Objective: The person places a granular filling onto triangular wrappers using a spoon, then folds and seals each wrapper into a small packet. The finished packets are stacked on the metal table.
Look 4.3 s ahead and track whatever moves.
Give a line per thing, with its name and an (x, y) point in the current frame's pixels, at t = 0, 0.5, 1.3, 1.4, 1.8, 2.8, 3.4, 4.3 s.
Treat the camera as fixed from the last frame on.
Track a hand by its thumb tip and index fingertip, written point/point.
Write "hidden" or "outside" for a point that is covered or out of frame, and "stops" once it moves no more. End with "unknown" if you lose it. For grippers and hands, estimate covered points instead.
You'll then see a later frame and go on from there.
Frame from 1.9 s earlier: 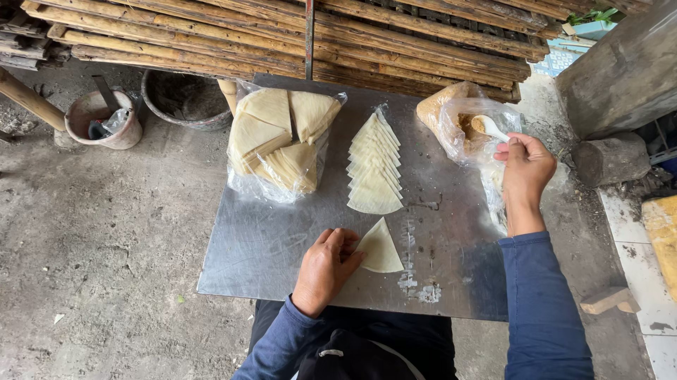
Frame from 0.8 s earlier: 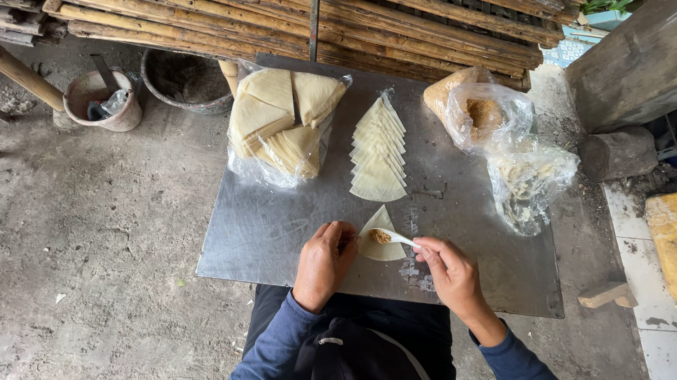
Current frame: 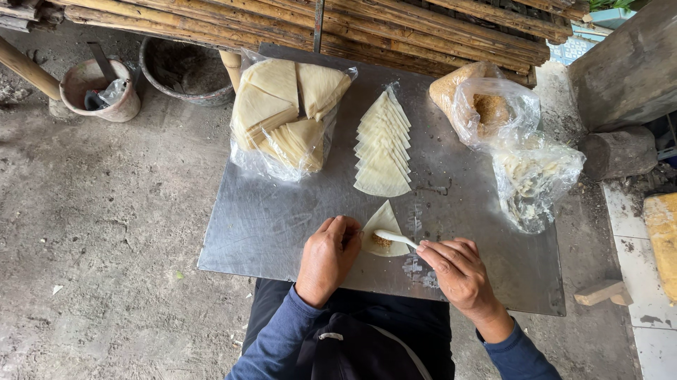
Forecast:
white plastic spoon: (396, 237) (404, 231) (485, 113) stops
left hand: (358, 235)/(355, 227) (358, 233)/(355, 228) (368, 241)/(366, 230) (370, 242)/(367, 231) (370, 246)/(369, 232) (369, 251)/(375, 236) (377, 254)/(374, 240) (377, 236)/(377, 227)
right hand: (423, 256)/(420, 246) (437, 253)/(437, 245) (477, 175)/(482, 154) (428, 239)/(426, 221) (408, 253)/(402, 240) (385, 261)/(384, 245) (390, 252)/(387, 244) (392, 244)/(393, 238)

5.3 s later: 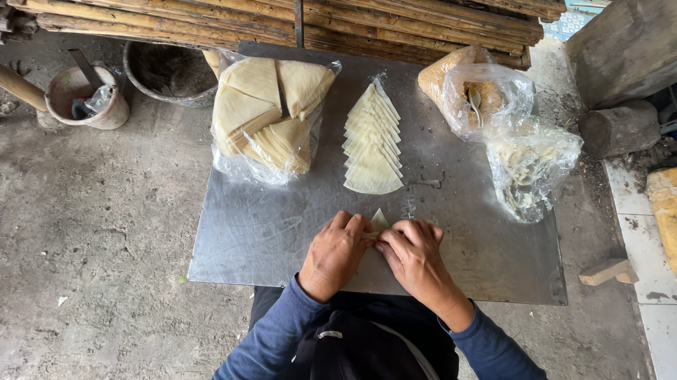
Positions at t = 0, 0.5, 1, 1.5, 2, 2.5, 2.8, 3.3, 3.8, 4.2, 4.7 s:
triangular pastry wrapper: (378, 228) (378, 225) (377, 222) (377, 218) (374, 206) (375, 203) (377, 201) (370, 353) hidden hidden hidden
triangular pastry wrapper: (372, 174) (372, 174) (372, 174) (372, 174) (372, 174) (372, 174) (372, 174) (372, 174) (380, 174) (379, 170) (393, 156)
left hand: (367, 242)/(364, 234) (372, 238)/(364, 230) (372, 227)/(365, 221) (365, 224)/(369, 215) (357, 220)/(361, 196) (352, 219)/(359, 197) (354, 216)/(358, 196) (348, 196)/(342, 183) (358, 180)/(351, 177) (365, 179)/(357, 177) (361, 177)/(358, 169)
right hand: (378, 247)/(380, 239) (380, 240)/(380, 230) (381, 234)/(381, 224) (386, 227)/(383, 216) (383, 223)/(384, 194) (384, 222)/(385, 191) (382, 211)/(383, 194) (382, 352)/(379, 340) (367, 295)/(366, 283) (390, 268)/(389, 248) (401, 150)/(401, 151)

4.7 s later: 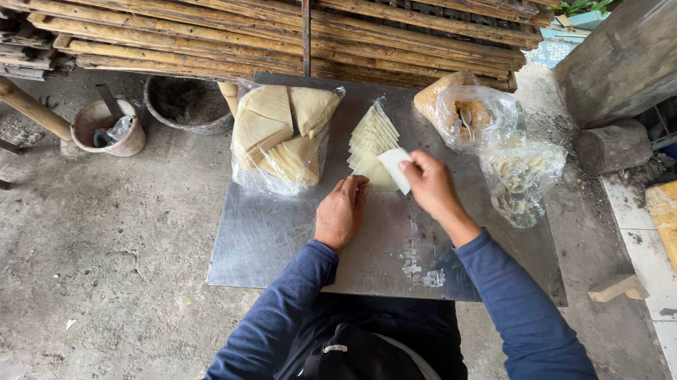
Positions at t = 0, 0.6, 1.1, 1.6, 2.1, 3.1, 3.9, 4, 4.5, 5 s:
white plastic spoon: (465, 118) (465, 118) (474, 120) (486, 117) (491, 120) (402, 234) (402, 228) (431, 204) (474, 133) (470, 129)
triangular pastry wrapper: (396, 169) (385, 227) (388, 233) stops
left hand: (365, 187)/(363, 181) (370, 236)/(364, 226) (369, 238)/(363, 231) (370, 237)/(363, 229) (369, 236)/(362, 229) (363, 238)/(357, 231) (361, 237)/(356, 231) (360, 237)/(356, 232) (360, 241)/(361, 234) (371, 243)/(369, 232)
right hand: (403, 164)/(403, 165) (386, 258)/(383, 242) (485, 136)/(490, 130) (493, 133)/(498, 128) (509, 130)/(505, 127) (430, 250)/(428, 239) (429, 247)/(430, 238) (460, 225)/(461, 219) (483, 156)/(483, 135) (412, 252)/(409, 242)

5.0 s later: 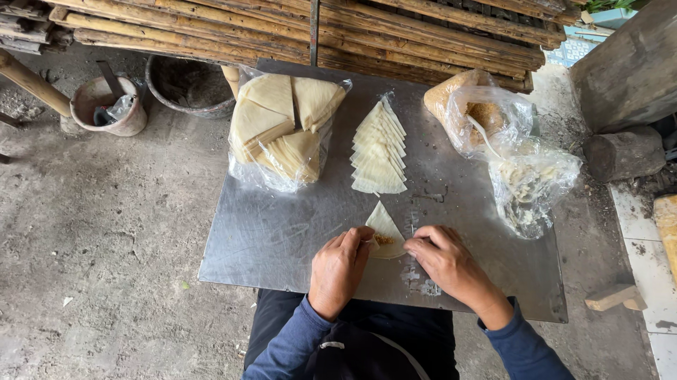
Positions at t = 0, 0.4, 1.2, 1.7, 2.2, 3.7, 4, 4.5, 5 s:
triangular pastry wrapper: (383, 235) (383, 235) (381, 228) (380, 226) (379, 224) (380, 220) (380, 219) stops
left hand: (370, 244)/(368, 233) (375, 244)/(372, 233) (377, 245)/(375, 235) (371, 248)/(378, 234) (375, 246)/(378, 232) (372, 232)/(369, 219) (374, 227)/(369, 220) (373, 221)/(367, 218) (367, 218)/(366, 211)
right hand: (412, 255)/(409, 244) (411, 256)/(406, 243) (397, 247)/(385, 235) (391, 257)/(386, 244) (388, 257)/(387, 240) (384, 236)/(386, 227) (384, 236)/(386, 224) (387, 228)/(388, 220) (389, 224)/(386, 215)

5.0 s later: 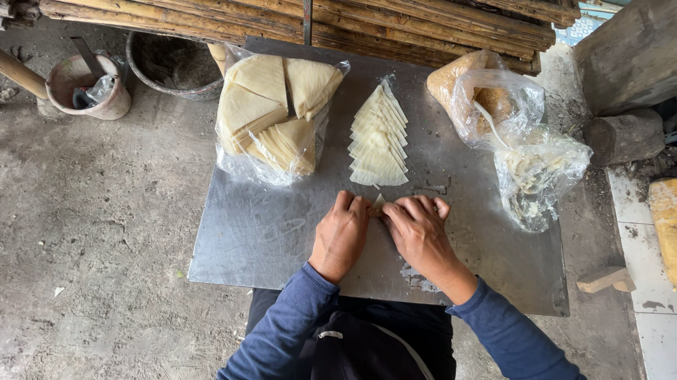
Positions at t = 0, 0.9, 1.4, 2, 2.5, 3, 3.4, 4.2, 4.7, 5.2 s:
triangular pastry wrapper: (378, 208) (376, 207) (380, 193) (389, 358) hidden hidden hidden hidden hidden hidden
triangular pastry wrapper: (379, 170) (379, 170) (379, 170) (379, 170) (379, 170) (381, 164) (397, 146) (388, 192) (390, 203) (385, 214)
left hand: (365, 212)/(364, 205) (357, 212)/(363, 184) (358, 205)/(361, 185) (362, 189)/(358, 174) (364, 175)/(356, 171) (367, 172)/(361, 157) (369, 174)/(368, 164) (373, 193)/(365, 179) (370, 206)/(365, 195) (370, 227)/(366, 207)
right hand: (388, 219)/(386, 209) (383, 243)/(385, 210) (389, 204)/(384, 183) (396, 361)/(392, 346) (363, 303)/(363, 289) (379, 213)/(391, 184) (408, 140)/(408, 138) (387, 231)/(379, 215) (494, 141)/(511, 113) (500, 137)/(502, 120)

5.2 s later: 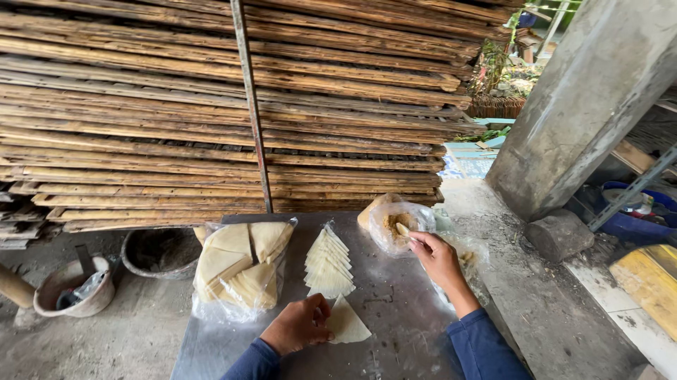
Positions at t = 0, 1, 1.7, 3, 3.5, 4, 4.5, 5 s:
white plastic spoon: (406, 232) (417, 223) (357, 320) (406, 232) (395, 230) stops
left hand: (329, 335)/(324, 318) (323, 322)/(319, 316) (323, 331)/(319, 319) (322, 314)/(323, 313) (324, 332)/(325, 317) (328, 330)/(328, 311) stops
right hand: (412, 245)/(410, 234) (437, 231)/(433, 227) (384, 321)/(378, 316) (424, 241)/(420, 231) (372, 344)/(365, 331) (360, 331)/(362, 329) (363, 341)/(360, 334) (354, 332)/(350, 326)

